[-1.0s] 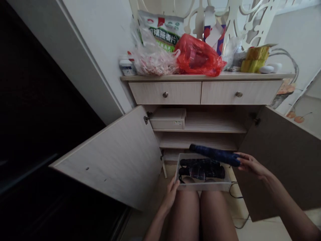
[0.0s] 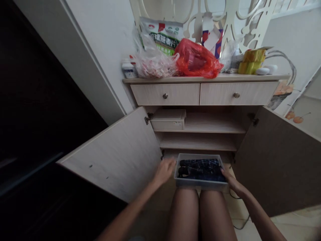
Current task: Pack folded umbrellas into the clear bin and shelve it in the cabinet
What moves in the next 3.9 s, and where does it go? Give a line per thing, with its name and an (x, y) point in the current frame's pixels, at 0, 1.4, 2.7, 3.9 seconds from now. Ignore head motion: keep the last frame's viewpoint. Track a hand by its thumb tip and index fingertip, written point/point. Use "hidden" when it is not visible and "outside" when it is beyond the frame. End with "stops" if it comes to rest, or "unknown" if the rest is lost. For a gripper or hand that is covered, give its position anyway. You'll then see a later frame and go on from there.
clear plastic bin: (201, 171) (228, 161) (221, 155) hidden
white plastic drawer case: (169, 120) (172, 133) (187, 150) (197, 120)
left hand: (177, 160)/(176, 158) (152, 137)/(154, 137) (164, 152)/(166, 152) (186, 128)/(183, 128)
right hand: (221, 169)/(214, 167) (254, 167)/(246, 166) (229, 155)/(222, 152) (211, 127)/(213, 126)

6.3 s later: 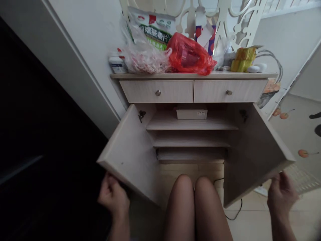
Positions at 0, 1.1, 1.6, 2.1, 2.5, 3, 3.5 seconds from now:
left-hinged wooden cabinet door: (131, 154) (165, 134) stops
right-hinged wooden cabinet door: (253, 153) (219, 134) stops
left hand: (113, 176)/(113, 171) (188, 126)/(188, 125) (189, 123)/(189, 122) (191, 123)/(186, 117) (177, 127)/(178, 118) (181, 133)/(181, 125) (189, 122)/(190, 122)
right hand: (276, 174)/(275, 167) (198, 122)/(198, 124) (197, 119)/(197, 120) (195, 119)/(200, 118) (215, 131)/(215, 117) (210, 129)/(210, 119) (196, 120)/(195, 121)

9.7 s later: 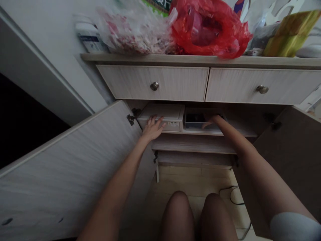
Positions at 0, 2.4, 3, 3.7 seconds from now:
left-hinged wooden cabinet door: (75, 184) hidden (163, 149) (166, 138)
right-hinged wooden cabinet door: (286, 167) (305, 181) (241, 151) (234, 140)
right hand: (201, 125)/(200, 115) outside (229, 161)/(226, 158) (211, 132)/(209, 132)

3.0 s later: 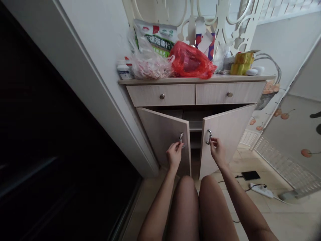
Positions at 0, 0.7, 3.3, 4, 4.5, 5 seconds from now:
left-hinged wooden cabinet door: (167, 142) (168, 135) (169, 138) (151, 153) (129, 159) (119, 159)
right-hinged wooden cabinet door: (225, 139) (221, 134) hidden (246, 152) (277, 160) (277, 155)
left hand: (182, 143)/(181, 143) (192, 126)/(191, 127) (189, 130)/(190, 131) (144, 167)/(144, 165) (101, 177)/(101, 176) (154, 147)/(152, 142)
right hand: (211, 140)/(210, 140) (200, 126)/(199, 126) unknown

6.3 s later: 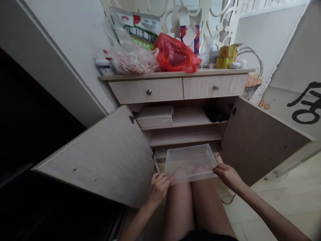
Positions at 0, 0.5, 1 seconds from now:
right hand: (216, 171)/(213, 174) (212, 153)/(211, 151) (211, 120)/(211, 119)

